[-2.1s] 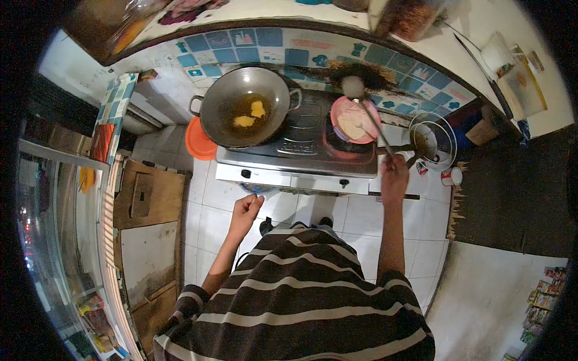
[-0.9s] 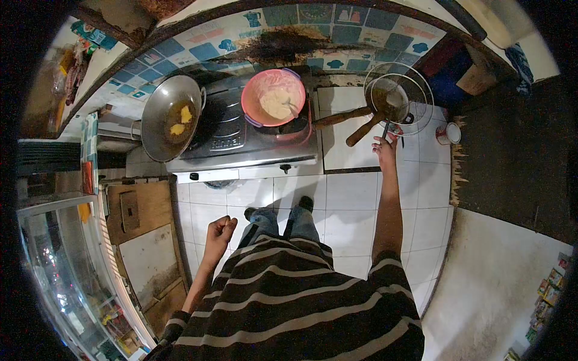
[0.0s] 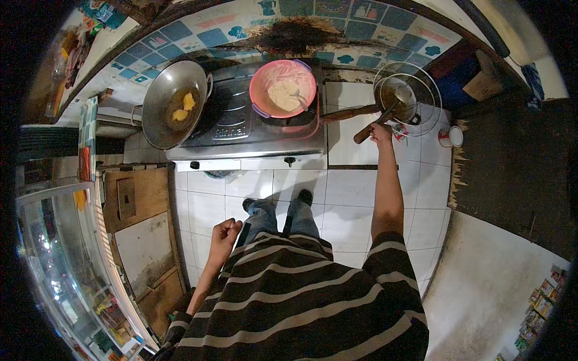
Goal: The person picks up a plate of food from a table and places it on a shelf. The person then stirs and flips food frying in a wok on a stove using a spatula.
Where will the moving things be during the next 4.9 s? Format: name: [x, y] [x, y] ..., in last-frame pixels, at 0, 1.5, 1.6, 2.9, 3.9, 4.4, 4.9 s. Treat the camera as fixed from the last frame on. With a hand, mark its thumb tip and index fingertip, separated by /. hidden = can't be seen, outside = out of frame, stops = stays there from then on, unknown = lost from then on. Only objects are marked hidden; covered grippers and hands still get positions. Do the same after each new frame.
left hand: [241, 222]/[229, 237] [296, 212]/[294, 210] [300, 216]/[296, 215] outside outside outside [423, 350]/[420, 349]
right hand: [369, 122]/[371, 123] [319, 270]/[319, 271] [310, 281]/[310, 281] outside outside outside outside

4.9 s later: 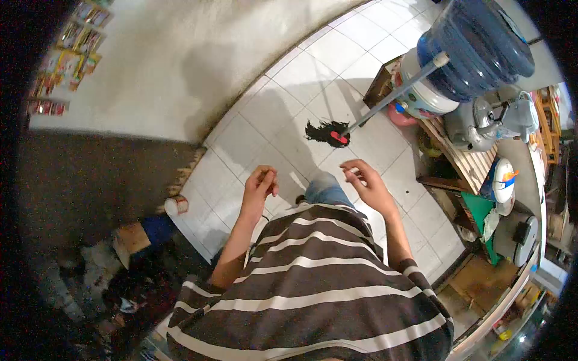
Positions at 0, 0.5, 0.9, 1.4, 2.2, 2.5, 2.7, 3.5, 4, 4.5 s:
left hand: [270, 171]/[275, 173] [250, 14]/[254, 27] outside outside outside [493, 5]/[493, 4] [506, 19]/[504, 19] [543, 70]/[542, 70] [557, 98]/[556, 98] [558, 105]/[558, 105]
right hand: [348, 174]/[345, 167] [302, 25]/[299, 28] outside outside outside [495, 13]/[495, 14] [505, 26]/[506, 27] [550, 84]/[550, 85] unknown

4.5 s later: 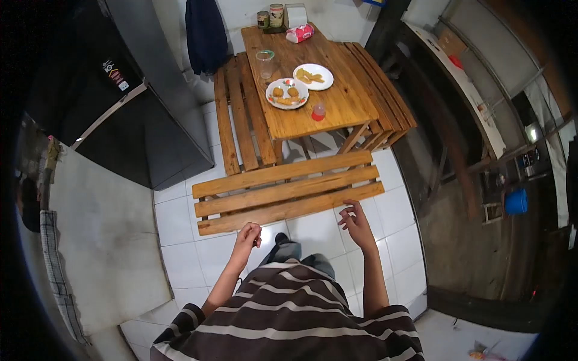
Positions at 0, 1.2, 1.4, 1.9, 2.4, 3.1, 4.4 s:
plain white plate of fritters: [313, 77] [316, 76] [323, 71] [308, 115] [241, 326] outside hidden
left hand: [257, 227]/[259, 232] [305, 193]/[309, 196] [308, 192]/[312, 195] [300, 173]/[286, 174] [243, 342]/[234, 336] outside unknown
right hand: [344, 213]/[346, 203] [328, 87]/[328, 84] [338, 80]/[337, 78] [334, 109]/[325, 103] [251, 286]/[223, 277] outside unknown

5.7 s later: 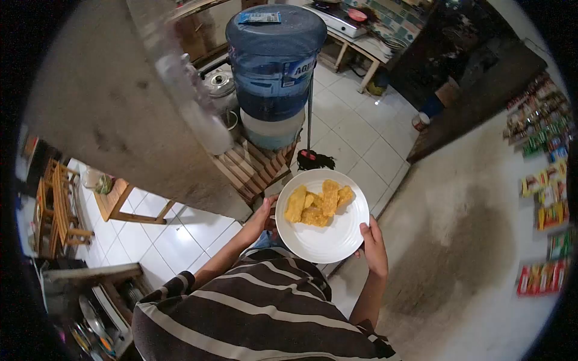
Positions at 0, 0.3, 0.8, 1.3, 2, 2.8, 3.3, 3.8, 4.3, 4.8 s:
plain white plate of fritters: [322, 216] [340, 161] [363, 74] [346, 29] outside outside outside stops
left hand: [253, 205]/[272, 203] [292, 156]/[302, 162] [336, 60]/[335, 70] [330, 35]/[339, 44] outside outside outside outside outside outside
right hand: [364, 224]/[360, 217] [377, 160]/[372, 156] [388, 68]/[383, 69] [365, 23]/[361, 24] outside outside outside outside outside [354, 5]/[354, 6]

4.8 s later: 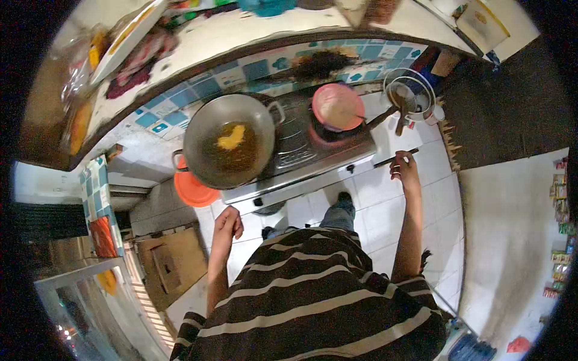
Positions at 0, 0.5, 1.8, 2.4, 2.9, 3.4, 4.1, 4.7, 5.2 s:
metal spatula: hidden [405, 102] [405, 101] [333, 106] [239, 123] [246, 128] [241, 148] [245, 151] [238, 150]
small battered fritter: [238, 134] [238, 134] [238, 134] [238, 134] [238, 134] [238, 134] [226, 144] stops
left hand: [234, 211]/[236, 223] [343, 210]/[348, 222] [355, 215]/[359, 224] [311, 218]/[316, 227] [223, 242]/[232, 251] [214, 240]/[222, 248] [202, 237]/[210, 246] stops
right hand: [398, 155]/[395, 155] [402, 114]/[403, 115] [405, 117]/[403, 117] [382, 132]/[377, 128] [278, 132]/[266, 121] [279, 132]/[271, 122] [269, 155]/[268, 150] [274, 158]/[276, 157] [262, 159]/[265, 154]

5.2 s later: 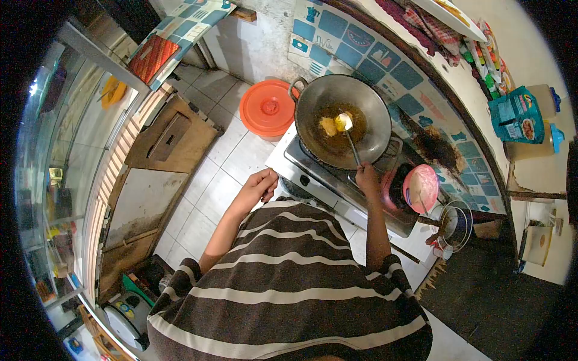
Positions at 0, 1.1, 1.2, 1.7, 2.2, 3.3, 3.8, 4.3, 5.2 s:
metal spatula: [350, 138] [345, 143] [351, 143] [357, 148] [356, 140] [377, 124] [363, 141] [356, 135] [361, 132]
small battered fritter: [328, 126] [328, 126] [328, 126] [328, 126] [328, 126] [328, 126] [328, 126] [329, 120] [350, 122]
left hand: [275, 174]/[273, 186] [279, 178]/[275, 191] [278, 178]/[274, 192] [276, 179]/[272, 193] [284, 186]/[282, 200] [293, 181]/[291, 193] [301, 176]/[298, 189] stops
right hand: [359, 165]/[361, 163] [358, 177]/[361, 174] [363, 178]/[366, 174] [366, 177]/[368, 169] [365, 163]/[367, 157] [386, 154]/[386, 145] [374, 161]/[372, 163] [369, 154]/[366, 154] [374, 151]/[372, 153]

